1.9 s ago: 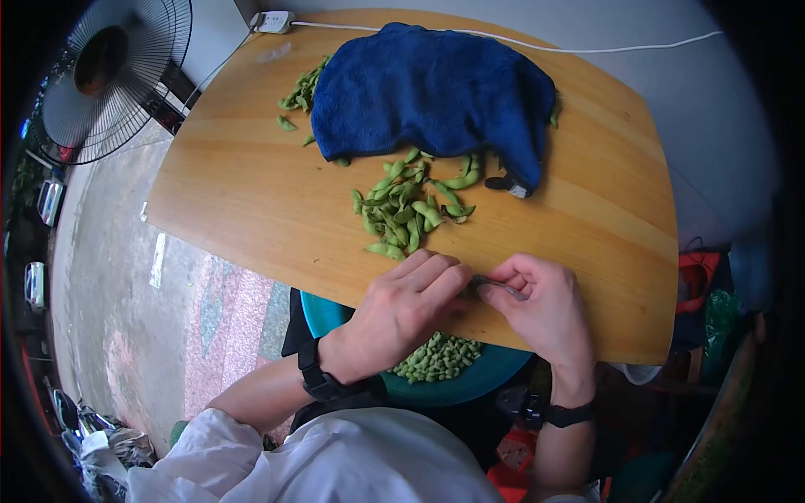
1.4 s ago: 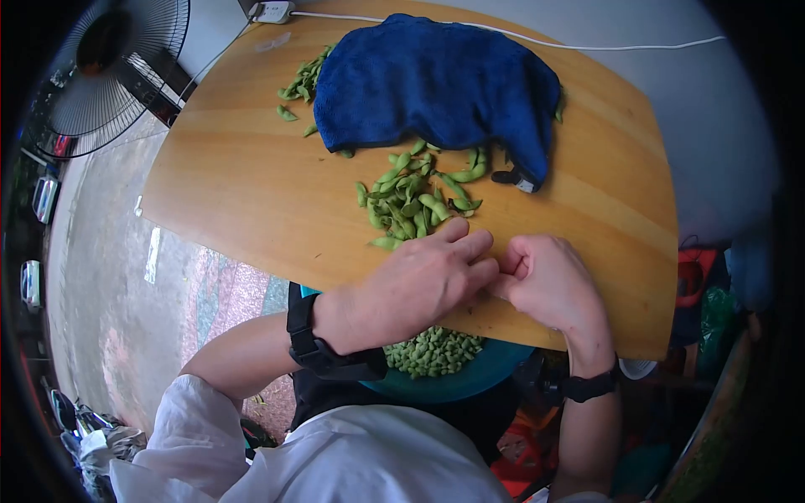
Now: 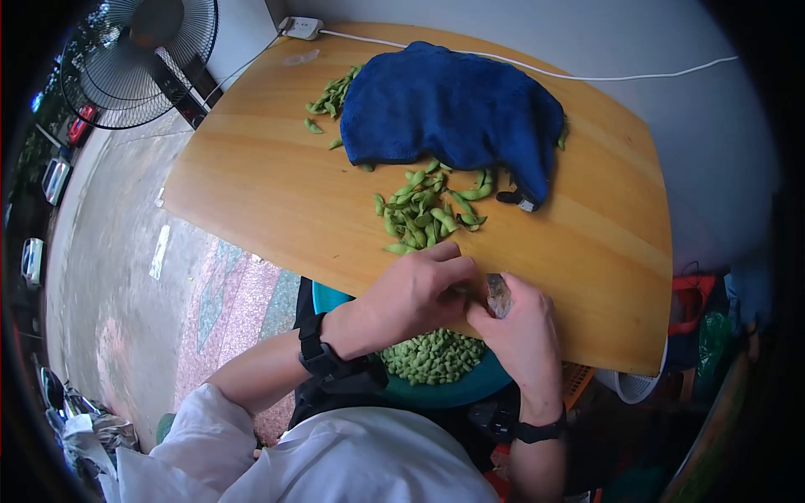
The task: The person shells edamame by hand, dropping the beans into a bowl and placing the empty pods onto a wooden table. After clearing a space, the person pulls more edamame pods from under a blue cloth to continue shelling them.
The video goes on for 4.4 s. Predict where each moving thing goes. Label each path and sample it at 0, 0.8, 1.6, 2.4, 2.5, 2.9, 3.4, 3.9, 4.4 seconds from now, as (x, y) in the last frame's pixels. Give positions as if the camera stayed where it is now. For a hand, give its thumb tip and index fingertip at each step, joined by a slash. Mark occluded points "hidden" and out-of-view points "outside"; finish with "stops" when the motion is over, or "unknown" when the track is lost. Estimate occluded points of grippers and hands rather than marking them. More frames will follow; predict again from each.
small metal blade: (498, 296) (595, 360) (506, 300) (490, 293) (496, 295) (506, 302) (503, 302) (608, 351) (495, 250)
plump green edamame pod: (444, 220) (447, 215) hidden (469, 309) (474, 304) (470, 305) (465, 305) hidden hidden
left hand: (461, 300)/(474, 285) (459, 281)/(481, 258) (467, 316)/(473, 292) (455, 321)/(460, 308) (459, 323)/(458, 307) (463, 316)/(467, 294) (447, 302)/(458, 284) (455, 262)/(466, 249) (464, 235)/(476, 223)
right hand: (472, 301)/(486, 294) (580, 361)/(587, 344) (493, 301)/(502, 296) (493, 300)/(508, 299) (490, 302)/(505, 299) (476, 310)/(488, 300) (478, 309)/(491, 303) (586, 347)/(591, 342) (487, 262)/(501, 259)

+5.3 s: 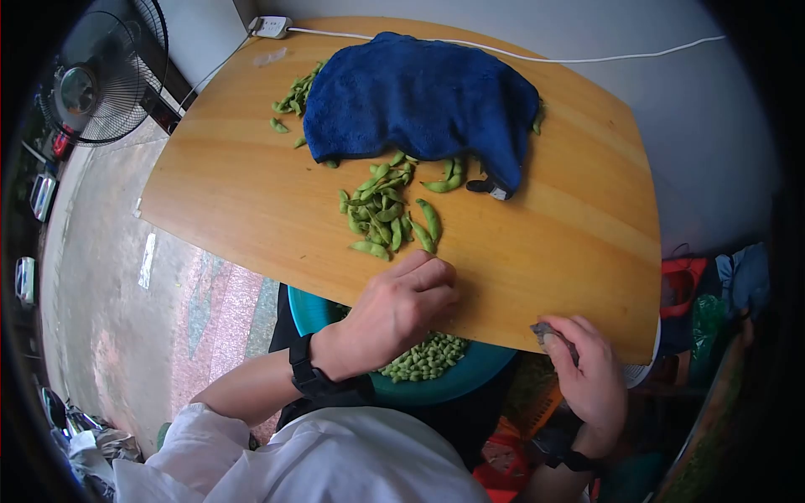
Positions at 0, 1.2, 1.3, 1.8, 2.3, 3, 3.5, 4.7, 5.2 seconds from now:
small metal blade: (555, 338) (476, 295) (477, 295) (486, 300) (505, 304) (489, 299) (480, 294) stops
short green edamame pod: hidden hidden hidden (453, 300) (468, 312) hidden hidden hidden hidden
slim green edamame pod: (423, 236) (423, 236) (423, 236) (423, 236) (423, 236) (438, 267) (449, 290) hidden (438, 297)
left hand: (445, 314)/(459, 293) (448, 314)/(455, 291) (448, 311)/(456, 290) (440, 316)/(440, 297) (431, 338)/(433, 322) (436, 311)/(443, 288) (436, 307)/(444, 287) (432, 315)/(441, 293) (427, 350)/(430, 335)
right hand: (547, 342)/(549, 322) (476, 299)/(485, 295) (476, 300)/(486, 296) (472, 301)/(483, 295) (480, 314)/(488, 307) (479, 299)/(484, 287) (467, 298)/(480, 293) (457, 306)/(466, 298) (464, 300)/(476, 303)

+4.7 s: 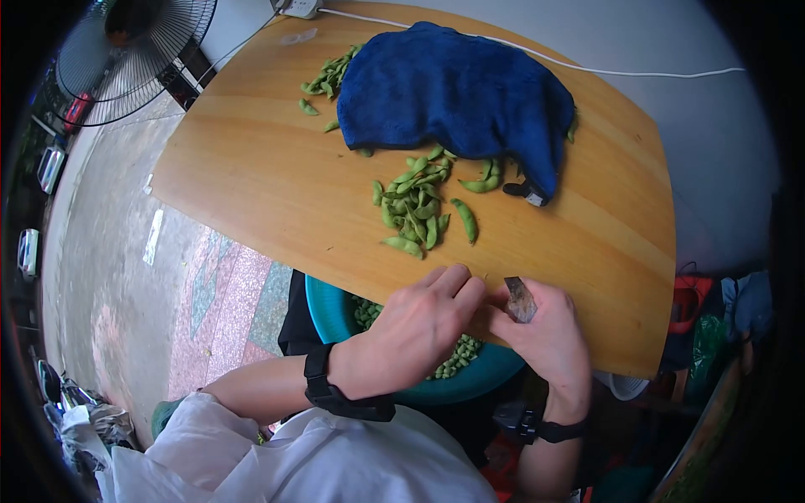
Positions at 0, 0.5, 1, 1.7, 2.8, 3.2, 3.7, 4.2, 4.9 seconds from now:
small metal blade: (519, 299) (515, 299) (596, 350) (515, 301) (516, 309) (516, 315) (607, 366) (521, 310) (503, 297)
long green edamame pod: (467, 219) (467, 219) hidden hidden hidden (475, 307) hidden hidden hidden
curved green edamame pod: (481, 185) (481, 185) (481, 185) (481, 185) (481, 185) (481, 185) (496, 193) hidden hidden
left hand: (462, 318)/(474, 296) (454, 353)/(460, 339) (473, 272)/(483, 256) (474, 317)/(490, 292) (473, 322)/(474, 298) (449, 345)/(465, 326) (471, 227)/(486, 210) (477, 319)/(491, 298) (465, 322)/(486, 294)
right hand: (488, 310)/(495, 302) (494, 304)/(504, 308) (579, 354)/(588, 339) (502, 307)/(514, 303) (497, 313)/(508, 310) (489, 322)/(503, 317) (584, 371)/(595, 350) (507, 311)/(512, 305) (503, 306)/(515, 304)

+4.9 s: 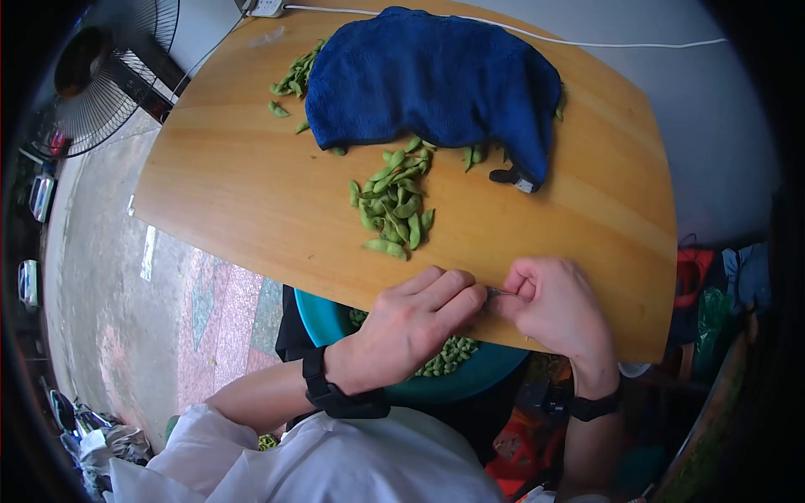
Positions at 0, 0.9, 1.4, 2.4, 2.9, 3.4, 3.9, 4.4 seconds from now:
small metal blade: (497, 293) (490, 294) (517, 297) (505, 314) (515, 373) (520, 385) (532, 370) (521, 364)
curved green edamame pod: hidden (477, 309) (466, 318) (467, 308) (475, 351) (476, 361) (485, 350) (471, 353)
left hand: (458, 324)/(477, 294) (454, 331)/(459, 316) (459, 331)/(456, 310) (455, 344)/(462, 327) (462, 343)/(461, 340) (474, 359)/(467, 349) (480, 361)/(480, 345) (464, 363)/(471, 348)
right hand: (497, 303)/(510, 300) (493, 306)/(508, 305) (486, 315)/(493, 305) (470, 309)/(481, 307) (483, 349)/(487, 339) (481, 357)/(489, 350) (489, 348)/(496, 343) (474, 355)/(483, 351)

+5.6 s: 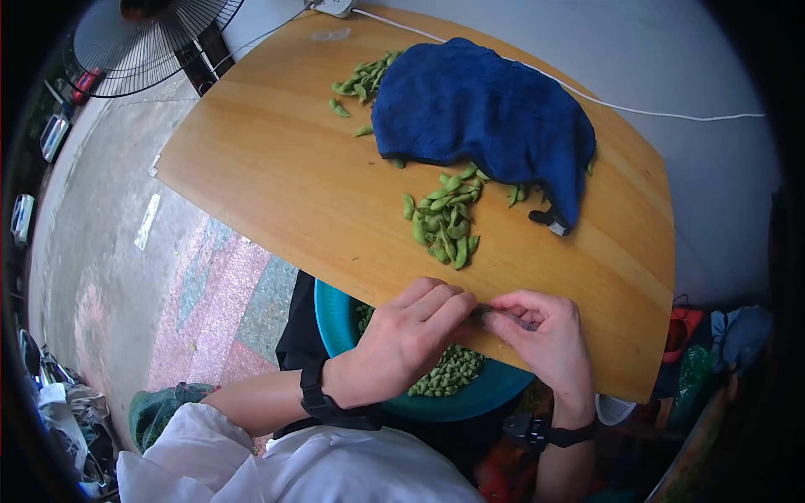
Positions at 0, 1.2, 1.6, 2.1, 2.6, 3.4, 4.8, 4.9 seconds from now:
small metal blade: (503, 314) (498, 319) (501, 315) (604, 399) (555, 365) (551, 341) (533, 333) (537, 337)
pile of edamame pods: (444, 220) (444, 220) (444, 220) (453, 206) (444, 220) (456, 245) stops
left hand: (458, 332)/(470, 302) (452, 334)/(455, 316) (444, 350)/(453, 335) (468, 261)/(480, 225) (484, 277)/(486, 270) (484, 350)/(495, 339) (487, 354)/(498, 342) (489, 347)/(502, 334)
right hand: (486, 318)/(492, 308) (480, 323)/(489, 316) (472, 323)/(480, 316) (585, 402)/(589, 402) (527, 378)/(544, 355) (540, 339)/(544, 330) (521, 335)/(534, 330) (521, 336)/(535, 329)

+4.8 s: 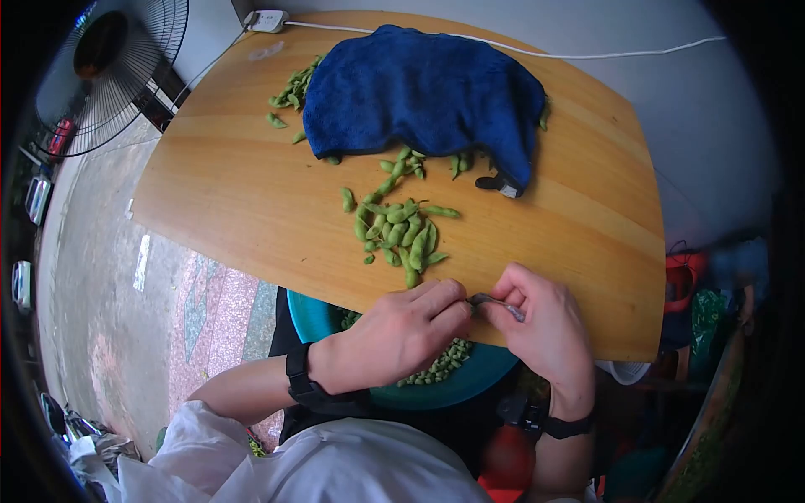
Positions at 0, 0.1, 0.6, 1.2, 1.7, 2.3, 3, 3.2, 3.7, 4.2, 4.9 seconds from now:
small metal blade: (498, 306) (503, 308) (508, 303) (569, 340) (492, 308) (474, 304) (490, 306) (496, 302) (483, 303) (484, 305) (526, 343)
left hand: (447, 334)/(455, 321) (448, 327)/(457, 311) (449, 328)/(448, 311) (427, 283)/(439, 262) (436, 315)/(441, 300) (438, 317)/(445, 303) (446, 322)/(442, 310) (432, 325)/(436, 311) (428, 338)/(444, 314) (437, 349)/(453, 312) (398, 302)/(417, 267)
right hand: (485, 309)/(500, 302) (484, 310)/(499, 301) (479, 318)/(491, 309) (545, 349)/(559, 328) (475, 309)/(482, 301) (472, 310)/(488, 303) (470, 312)/(487, 307) (469, 314)/(482, 303) (447, 315)/(464, 303) (451, 316)/(465, 308) (490, 349)/(512, 327)

